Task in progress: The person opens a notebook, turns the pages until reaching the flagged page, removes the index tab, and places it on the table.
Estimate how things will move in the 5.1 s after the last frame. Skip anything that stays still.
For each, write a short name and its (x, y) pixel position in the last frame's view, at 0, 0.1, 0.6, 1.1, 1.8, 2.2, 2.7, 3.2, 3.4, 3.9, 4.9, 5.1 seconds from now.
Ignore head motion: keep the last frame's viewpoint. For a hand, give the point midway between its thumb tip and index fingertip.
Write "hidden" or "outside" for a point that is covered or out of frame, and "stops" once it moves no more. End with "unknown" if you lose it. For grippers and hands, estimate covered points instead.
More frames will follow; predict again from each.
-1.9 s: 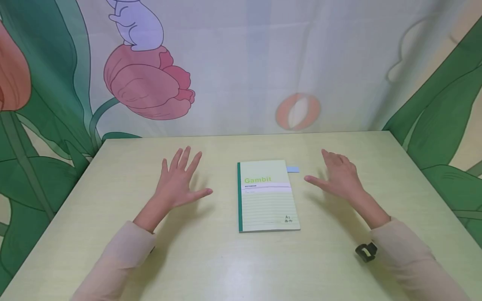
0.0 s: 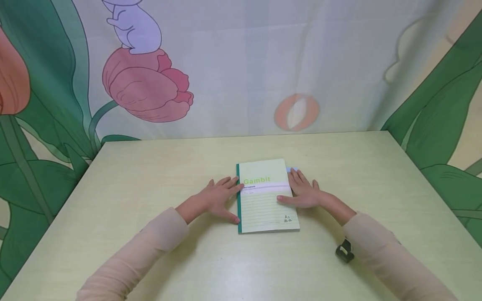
green-covered lined notebook: (267, 196) (267, 196) (266, 193) (264, 193) (262, 195) (261, 196) (260, 197) (254, 196) (251, 195) (243, 194) (236, 197) (235, 197)
right hand: (280, 181) (280, 179) (278, 168) (275, 159) (263, 159) (252, 163) (246, 165) (255, 165) (259, 166) (267, 167) (263, 186) (261, 187)

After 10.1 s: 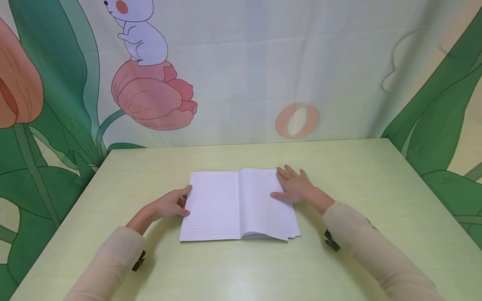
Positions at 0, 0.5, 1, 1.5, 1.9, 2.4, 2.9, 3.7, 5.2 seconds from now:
left hand: (195, 195) (196, 195) (196, 194) (197, 187) (196, 185) (197, 195) stops

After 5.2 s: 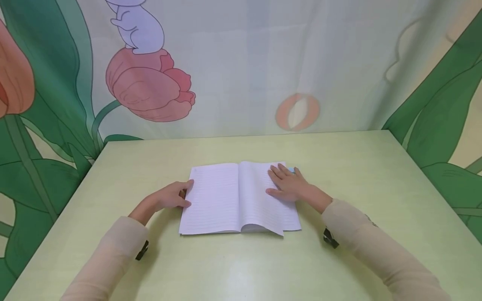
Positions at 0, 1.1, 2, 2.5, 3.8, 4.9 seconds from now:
right hand: (266, 177) (240, 186) unknown

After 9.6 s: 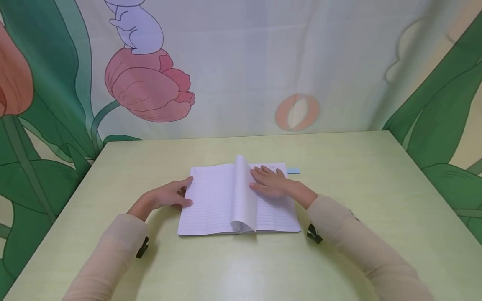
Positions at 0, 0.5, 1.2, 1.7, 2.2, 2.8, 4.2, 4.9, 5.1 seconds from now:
right hand: (250, 174) (234, 176) (224, 193) (245, 183) (267, 172) (279, 168) (271, 178) (259, 182) (254, 181)

